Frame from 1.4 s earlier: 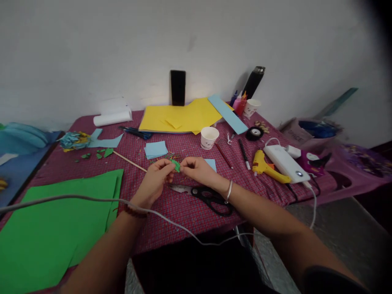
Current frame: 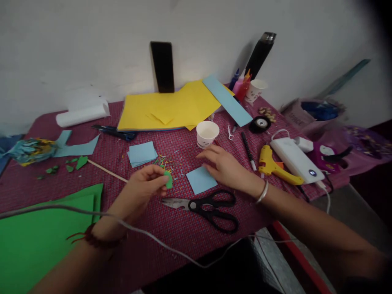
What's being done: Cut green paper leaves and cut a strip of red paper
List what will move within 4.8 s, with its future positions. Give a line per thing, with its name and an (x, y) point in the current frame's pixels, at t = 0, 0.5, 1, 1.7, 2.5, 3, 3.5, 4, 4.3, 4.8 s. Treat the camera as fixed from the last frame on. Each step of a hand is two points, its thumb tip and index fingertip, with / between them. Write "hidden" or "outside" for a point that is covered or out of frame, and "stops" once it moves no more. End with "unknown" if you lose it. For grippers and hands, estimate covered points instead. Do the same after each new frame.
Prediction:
small green paper leaf: (168, 179) (203, 178) (201, 178) (201, 177) (194, 176) (177, 181) (179, 177) (179, 177) (181, 176) (180, 181)
left hand: (173, 178)/(166, 178) (200, 172)/(201, 178) (202, 197)/(204, 188) (198, 176)/(202, 178) (196, 176)/(189, 177) (179, 174)/(180, 178) (185, 182)/(180, 181) (186, 183)/(181, 179) (173, 168)/(178, 176) (182, 181)/(177, 186)
right hand: (205, 165)/(196, 162) (213, 179)/(204, 179) (209, 181)/(202, 180) (210, 177)/(210, 180) (208, 181)/(201, 174) (186, 181)/(187, 185) (188, 179)/(189, 182) (187, 179)/(191, 182) (190, 176)/(189, 181) (196, 186)/(188, 183)

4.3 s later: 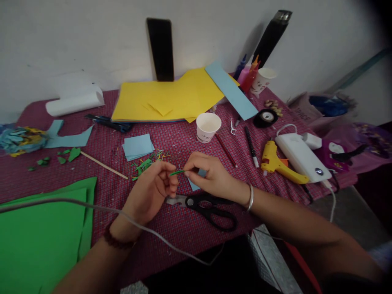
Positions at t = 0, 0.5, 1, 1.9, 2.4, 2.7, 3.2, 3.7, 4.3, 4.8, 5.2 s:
small green paper leaf: (177, 172) (175, 177) (154, 162) (139, 168) (142, 167) (141, 166) (135, 169) (158, 178) (167, 184) (169, 184) (200, 171)
large black-handled scissors: (197, 203) (197, 203) (199, 201) (184, 178) (185, 179) (185, 178) (188, 170) (194, 200) stops
left hand: (169, 164)/(174, 172) (178, 178)/(173, 182) (157, 163)/(152, 164) (144, 169)/(144, 175) (148, 171)/(147, 177) (148, 172)/(148, 179) (139, 169)/(137, 171) (154, 181)/(151, 177) (164, 186)/(168, 180) (165, 177)/(167, 190) (172, 186)/(175, 189)
right hand: (187, 173)/(186, 177) (192, 183)/(184, 180) (222, 212)/(205, 201) (195, 187)/(178, 174) (197, 186)/(179, 174) (197, 186)/(179, 175) (197, 182)/(181, 169) (178, 184)/(173, 186) (171, 183)/(173, 183) (173, 178)/(176, 182) (203, 165)/(205, 169)

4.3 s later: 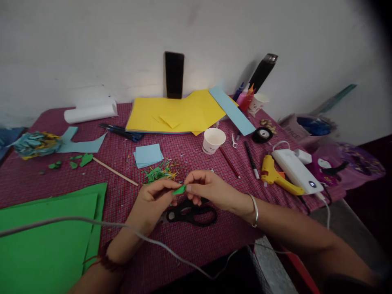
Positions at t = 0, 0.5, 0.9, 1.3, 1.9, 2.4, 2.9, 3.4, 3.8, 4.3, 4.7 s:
small green paper leaf: (180, 190) (181, 190) (208, 179) (204, 178) stops
red pencil: (230, 163) (230, 163) (230, 163) (230, 163) (230, 163) (230, 163) (254, 163) (236, 173) (233, 174) (236, 175) (236, 176)
left hand: (176, 192)/(179, 187) (178, 184)/(178, 196) (185, 192)/(186, 196) (206, 193)/(205, 187) (203, 193)/(205, 185) (205, 197)/(206, 186) (209, 202)/(206, 185) stops
right hand: (184, 189)/(186, 190) (185, 185)/(188, 189) (211, 174)/(213, 178) (208, 174)/(206, 176) (210, 168)/(207, 168) (240, 157)/(241, 159) (246, 163)/(239, 160) (219, 171)/(218, 172) (218, 171)/(216, 175) (220, 175)/(219, 179) (220, 176)/(220, 181)

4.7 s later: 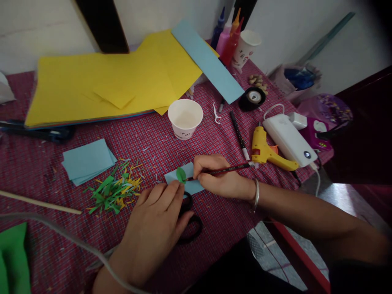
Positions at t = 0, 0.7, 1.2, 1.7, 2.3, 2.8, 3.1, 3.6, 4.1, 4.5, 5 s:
red pencil: (221, 171) (221, 170) (219, 169) (221, 173) (218, 171) (220, 170) (218, 170) (219, 171) (221, 174) (220, 169) (228, 163)
right hand: (200, 174)/(200, 182) (200, 171)/(199, 178) (201, 168)/(200, 176) (202, 174)/(201, 182) (198, 170)/(197, 177) (199, 170)/(197, 177) (196, 170)/(195, 177) (199, 170)/(198, 178) (200, 172)/(196, 177) (198, 169)/(195, 175) (204, 157)/(199, 165)

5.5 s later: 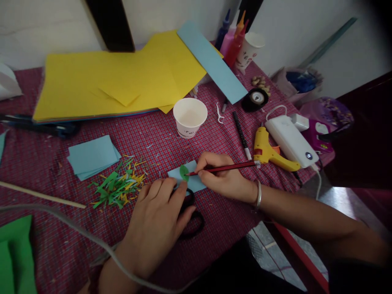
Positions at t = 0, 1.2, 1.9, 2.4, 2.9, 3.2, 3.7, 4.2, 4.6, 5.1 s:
small green paper leaf: (184, 172) (184, 172) (184, 176) (183, 179) (191, 174) (186, 181) (184, 179) stops
red pencil: (224, 168) (224, 169) (232, 148) (235, 148) (235, 148) (233, 154) (218, 165) (215, 164) (219, 164) (221, 166)
left hand: (189, 204)/(187, 185) (189, 204)/(188, 186) (180, 175)/(188, 171) (176, 175)/(183, 174) (188, 171)/(191, 178) (184, 174)/(187, 180) (194, 213)/(192, 188) (193, 210)/(190, 187) (194, 210)/(191, 188) (194, 214)/(187, 194)
right hand: (200, 171)/(199, 176) (203, 173)/(203, 177) (210, 153)/(212, 156) (213, 146)/(207, 153) (213, 146)/(206, 156) (209, 156)/(205, 165) (199, 172)/(198, 177) (196, 170)/(197, 176) (199, 172)/(201, 177) (201, 175)/(206, 181)

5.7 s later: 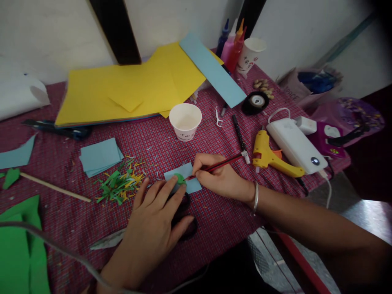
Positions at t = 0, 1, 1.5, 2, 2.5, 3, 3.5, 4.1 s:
right hand: (197, 173)/(199, 179) (195, 173)/(195, 179) (195, 171)/(195, 177) (192, 172)/(192, 177) (191, 173)/(192, 179) (192, 174)/(192, 180) (195, 174)/(196, 181) (191, 176)/(191, 182)

